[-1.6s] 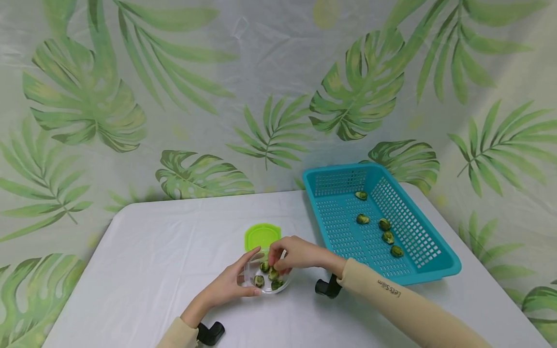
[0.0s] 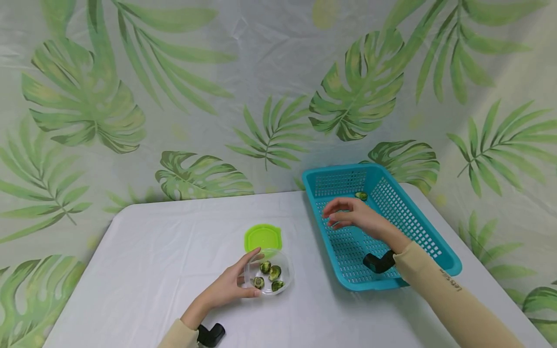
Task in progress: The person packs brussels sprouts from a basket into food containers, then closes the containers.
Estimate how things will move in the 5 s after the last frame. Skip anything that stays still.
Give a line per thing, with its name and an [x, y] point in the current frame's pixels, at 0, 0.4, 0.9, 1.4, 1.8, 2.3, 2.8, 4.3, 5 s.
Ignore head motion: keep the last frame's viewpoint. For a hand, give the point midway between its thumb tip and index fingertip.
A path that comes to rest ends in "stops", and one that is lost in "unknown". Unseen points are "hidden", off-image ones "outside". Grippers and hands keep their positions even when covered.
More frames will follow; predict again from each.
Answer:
brussels sprout half: [363, 220] [363, 220] [363, 220] [363, 220] [363, 220] [362, 219] [361, 222] [333, 221] [301, 241]
right hand: [330, 214] [345, 207] [358, 205] [365, 207] [365, 210] [363, 213] [362, 215] [334, 215] [302, 237]

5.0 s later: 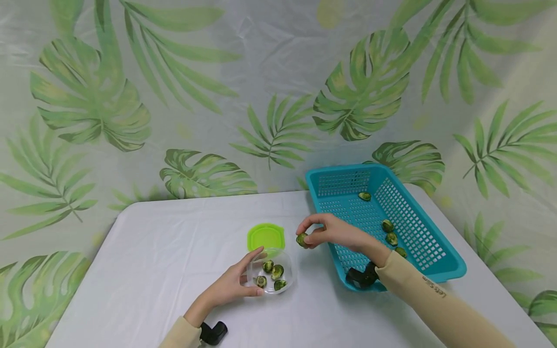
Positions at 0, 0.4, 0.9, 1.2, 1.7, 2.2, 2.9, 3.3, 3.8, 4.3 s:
brussels sprout half: [304, 240] [291, 247] [279, 265] [274, 273] [270, 284] stops
right hand: [305, 235] [293, 243] [281, 263] [277, 271] [277, 273] [288, 251] [316, 226] [331, 218] [349, 211] [367, 209]

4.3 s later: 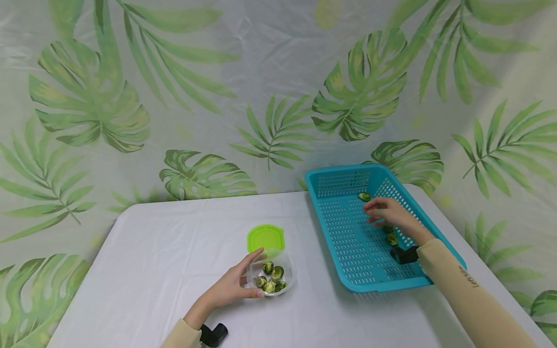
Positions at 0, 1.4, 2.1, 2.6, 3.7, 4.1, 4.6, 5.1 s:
brussels sprout half: [387, 228] [386, 226] [384, 225] [380, 221] [334, 224] [311, 236] [285, 254] [275, 274]
right hand: [367, 209] [382, 216] [381, 220] [376, 215] [335, 220] [313, 234] [287, 253] [276, 267]

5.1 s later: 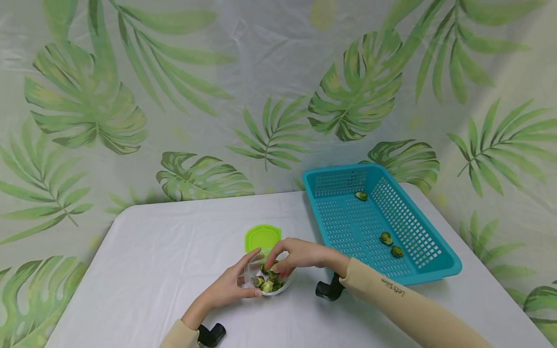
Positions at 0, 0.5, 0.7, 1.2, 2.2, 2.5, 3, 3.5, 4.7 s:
brussels sprout half: [386, 239] [386, 239] [386, 239] [386, 239] [386, 239] [386, 239] [386, 239] [386, 236] [365, 224]
right hand: [274, 268] [279, 260] [287, 249] [328, 218] [376, 214] [381, 218] [383, 226] [383, 230] [365, 220]

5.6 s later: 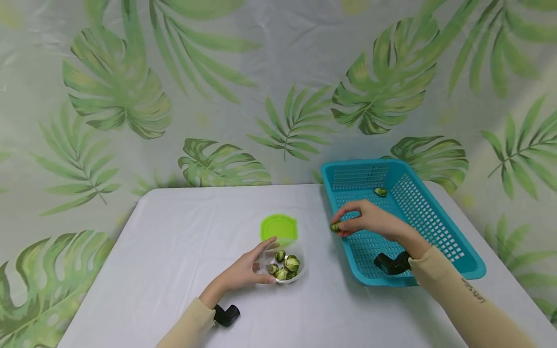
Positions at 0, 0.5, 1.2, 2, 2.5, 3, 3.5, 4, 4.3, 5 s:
brussels sprout half: [336, 227] [300, 243] [283, 255] [285, 250] stops
brussels sprout half: [415, 250] [415, 250] [415, 250] [415, 250] [415, 250] [415, 250] [415, 250] [413, 248] [405, 238] [365, 227]
right hand: [339, 224] [303, 241] [291, 250] [356, 217] [383, 219] [402, 229] [401, 237] [405, 240] [399, 237] [363, 222]

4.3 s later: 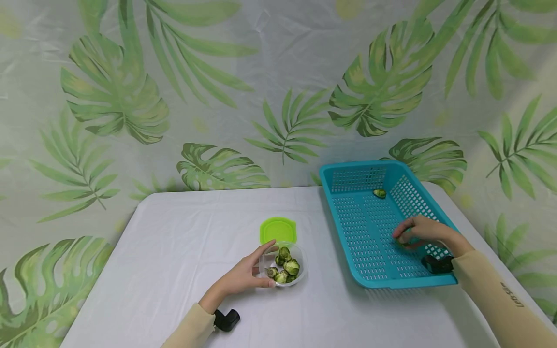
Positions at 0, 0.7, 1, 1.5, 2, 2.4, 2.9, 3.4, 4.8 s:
brussels sprout half: [404, 240] [363, 229] [335, 232] [298, 248] [282, 258] [273, 260] stops
right hand: [398, 239] [362, 224] [334, 229] [297, 245] [289, 249] [322, 211] [362, 190] [374, 186] [379, 192]

